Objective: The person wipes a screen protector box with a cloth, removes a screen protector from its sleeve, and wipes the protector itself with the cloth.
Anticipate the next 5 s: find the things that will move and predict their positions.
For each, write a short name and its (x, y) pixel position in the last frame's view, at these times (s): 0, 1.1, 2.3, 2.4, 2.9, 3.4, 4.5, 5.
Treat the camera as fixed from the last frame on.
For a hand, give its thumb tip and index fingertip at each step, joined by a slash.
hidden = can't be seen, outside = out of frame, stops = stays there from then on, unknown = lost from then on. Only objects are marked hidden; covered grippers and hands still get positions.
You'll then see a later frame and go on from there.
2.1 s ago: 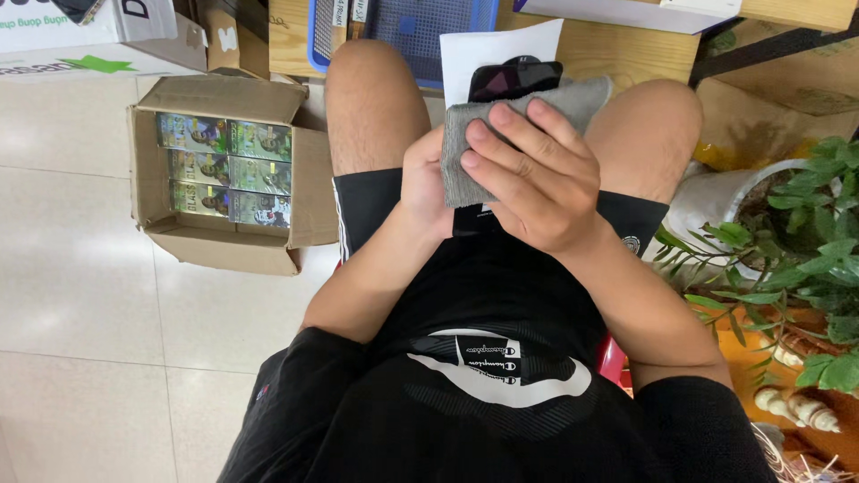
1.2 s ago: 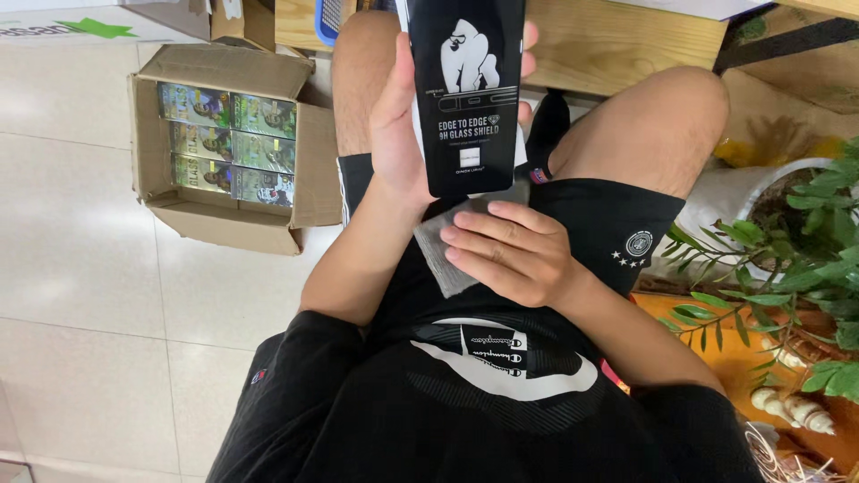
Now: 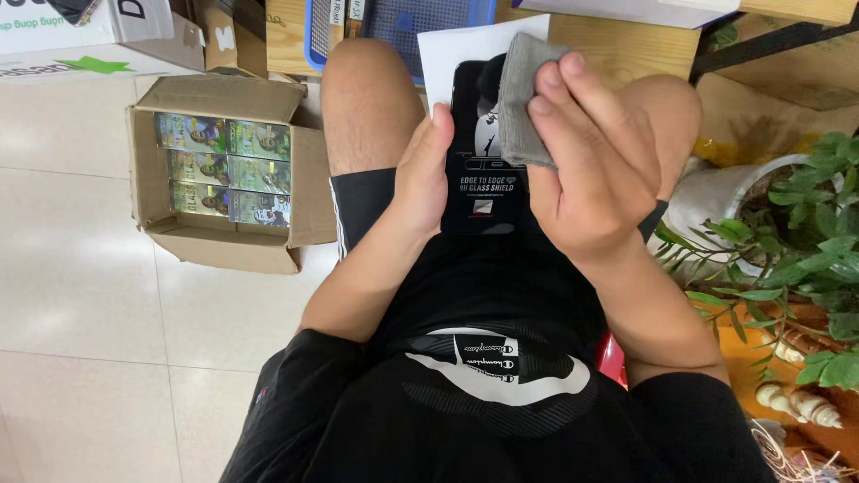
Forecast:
gray cleaning cloth: (526, 97) (505, 216) (602, 101) (580, 100) (500, 177) (528, 204) (451, 223) (491, 261)
black screen protector with gorilla print: (483, 148) (448, 100) (481, 132) (482, 131) (455, 108) (442, 102) (466, 114) (443, 109)
white protector sleeve: (459, 60) (381, 37) (436, 53) (439, 54) (389, 45) (370, 40) (405, 61) (496, 153)
left hand: (442, 108)/(490, 88) (390, 74)/(478, 48) (426, 105)/(463, 75) (430, 104)/(470, 78) (394, 86)/(468, 55) (381, 69)/(470, 44) (410, 80)/(494, 71) (379, 64)/(472, 41)
right hand: (552, 125)/(536, 105) (526, 203)/(527, 184) (576, 84)/(627, 90) (558, 85)/(598, 84) (493, 154)/(514, 158) (522, 182)/(539, 186) (456, 210)/(438, 193) (489, 241)/(477, 238)

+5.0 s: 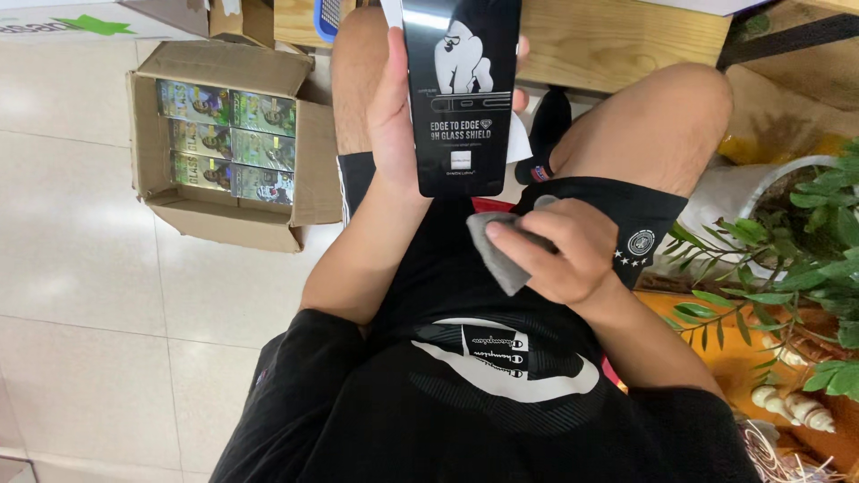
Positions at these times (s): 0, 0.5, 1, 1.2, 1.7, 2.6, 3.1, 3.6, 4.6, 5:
gray cleaning cloth: (503, 252) (576, 188) (646, 103) (551, 121) (504, 158) (603, 112) (578, 83) (518, 142) (601, 105) outside
black screen protector with gorilla print: (462, 89) (482, 104) (514, 127) (496, 155) (500, 88) (502, 110) (505, 123) (485, 90) (479, 92) (483, 27)
white protector sleeve: (515, 138) (412, 25) (481, 36) (492, 42) (456, 23) (463, 37) (471, 36) (425, 17) (422, 20) outside
left hand: (396, 36)/(498, 15) (415, 56)/(529, 51) (464, 90)/(543, 82) (481, 103)/(518, 81) (446, 77)/(522, 82) (467, 83)/(509, 55) (471, 90)/(502, 56) (434, 57)/(481, 24) (424, 41)/(525, 32) outside
right hand: (503, 231)/(490, 227) (577, 168)/(593, 152) (657, 74)/(666, 57) (545, 90)/(548, 71) (474, 201)/(462, 148) (560, 101)/(573, 84) (591, 67)/(569, 46) (523, 151)/(496, 130) (661, 70)/(616, 65) outside

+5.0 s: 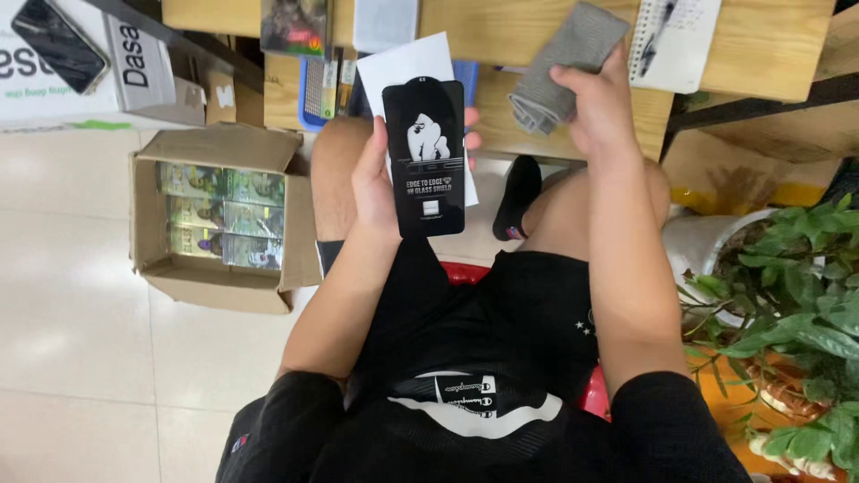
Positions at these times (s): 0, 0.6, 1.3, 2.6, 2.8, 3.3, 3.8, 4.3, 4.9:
gray cleaning cloth: (569, 67) (566, 36) stops
black screen protector with gorilla print: (427, 156) (474, 107) (493, 129) (623, 99) (608, 107) (586, 104) hidden hidden hidden
white protector sleeve: (400, 74) (470, 21) (502, 47) (494, 154) (497, 165) (504, 176) (502, 135) (463, 76) (496, 118)
left hand: (383, 123)/(452, 99) (438, 61)/(505, 56) (464, 81)/(529, 93) (497, 143)/(469, 155) (504, 157)/(470, 163) (519, 157)/(516, 169) (502, 113)/(500, 129) (451, 70)/(447, 50) (478, 127)/(437, 115)
right hand: (554, 76)/(583, 39) (568, 40)/(564, 30) (591, 67)/(593, 29) (753, 25)/(686, 3) (724, 27)/(656, 12) (684, 20)/(621, 17) (559, 47)/(528, 73) (481, 122)/(487, 120) (510, 128)/(548, 131)

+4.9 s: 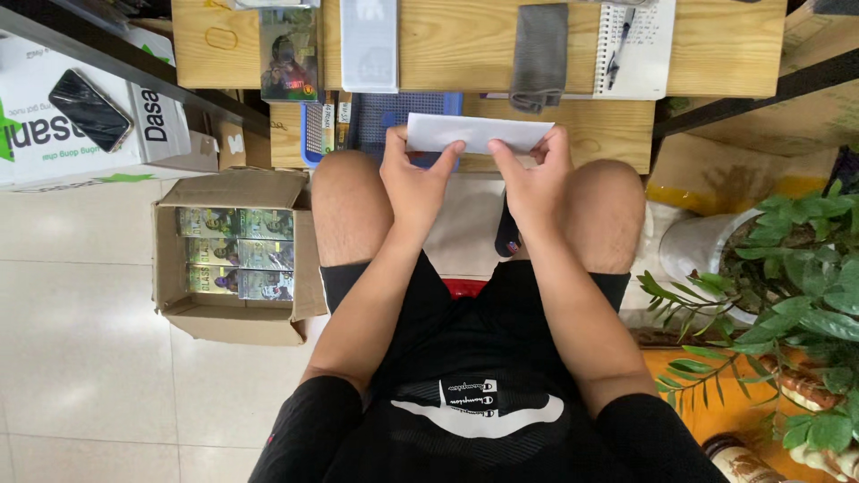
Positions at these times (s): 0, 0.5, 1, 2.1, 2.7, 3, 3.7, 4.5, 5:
white protector sleeve: (478, 134) (478, 149) (476, 132) (463, 128) (475, 147) (474, 149) (475, 152) (474, 145) (488, 110)
left hand: (461, 143)/(423, 135) (466, 151)/(422, 154) (437, 133)/(422, 129) (430, 139)/(418, 112) (470, 150)/(425, 155) (468, 151)/(425, 151) (465, 151)/(443, 140) (429, 141)/(430, 131) (423, 129)/(428, 111)
right hand: (492, 143)/(528, 143) (477, 152)/(529, 146) (505, 138)/(524, 136) (507, 153)/(514, 115) (476, 151)/(527, 140) (478, 149)/(522, 146) (476, 151)/(492, 143) (511, 149)/(507, 141) (517, 141)/(516, 125)

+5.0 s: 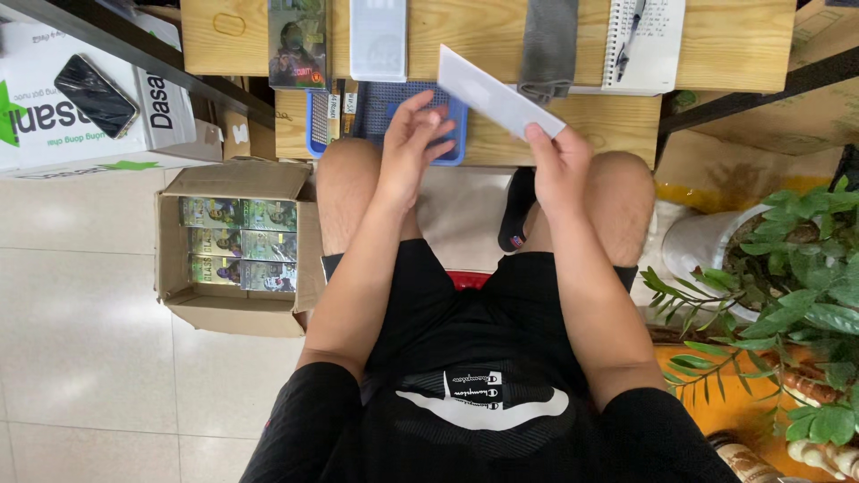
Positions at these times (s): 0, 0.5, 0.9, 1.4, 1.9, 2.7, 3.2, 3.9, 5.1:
white protector sleeve: (498, 97) (464, 117) (481, 131) (482, 136) (481, 139) (490, 178) (487, 189) (490, 190) (513, 213)
left hand: (432, 115)/(436, 98) (459, 133)/(455, 121) (471, 142)/(462, 139) (475, 140)/(467, 140) (476, 142)/(468, 142) (480, 181)/(484, 174) (481, 185)/(489, 172) (487, 158)/(519, 185) (489, 206)/(531, 233)
right hand: (527, 129)/(526, 113) (481, 143)/(498, 109) (484, 144)/(496, 154) (488, 143)/(491, 152) (491, 141)/(490, 150) (525, 144)/(522, 138) (523, 156)/(522, 148) (527, 155)/(528, 156) (684, 102)/(599, 68)

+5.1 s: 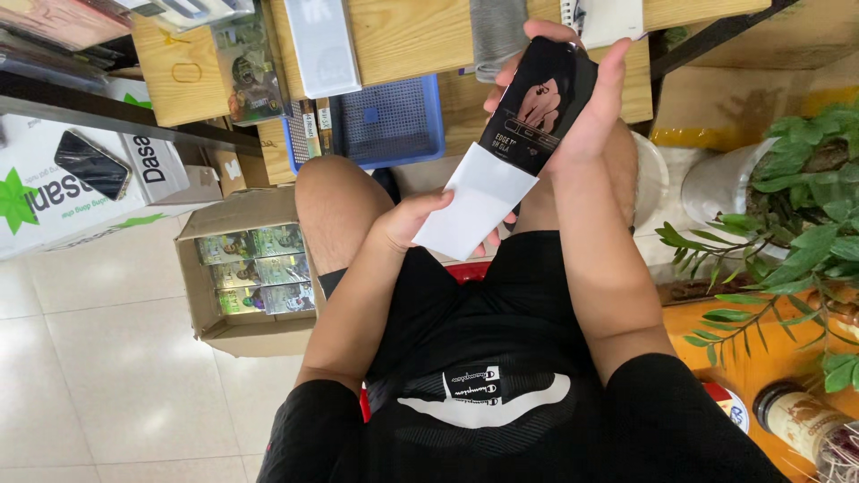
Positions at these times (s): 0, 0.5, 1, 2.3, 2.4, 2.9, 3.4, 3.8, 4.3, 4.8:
black screen protector with gorilla print: (534, 118) (492, 129) (469, 129) hidden hidden hidden hidden hidden hidden hidden
white protector sleeve: (474, 201) (463, 202) (456, 191) (428, 128) (424, 126) (422, 51) (412, 10) stops
second white sleeve with protector inside: (322, 43) (322, 43) (322, 43) (322, 43) (322, 43) (322, 43) (322, 43) (322, 43) (313, 19) (314, 14)
left hand: (448, 199)/(506, 216) (442, 178)/(496, 189) (437, 158)/(489, 176) (429, 132)/(421, 128) (423, 129)/(416, 128) (402, 106)/(375, 89) (414, 115)/(402, 98) (342, 80)/(308, 70) (351, 56)/(287, 29) (336, 57)/(276, 16)
right hand: (623, 49)/(527, 32) (558, 69)/(480, 75) (509, 98)/(442, 119) (446, 132)/(449, 137) (443, 135)/(446, 138) (441, 87)/(443, 90) (439, 41)/(441, 29) (437, 93)/(436, 89) (425, 161)/(423, 161) (418, 184)/(417, 175)

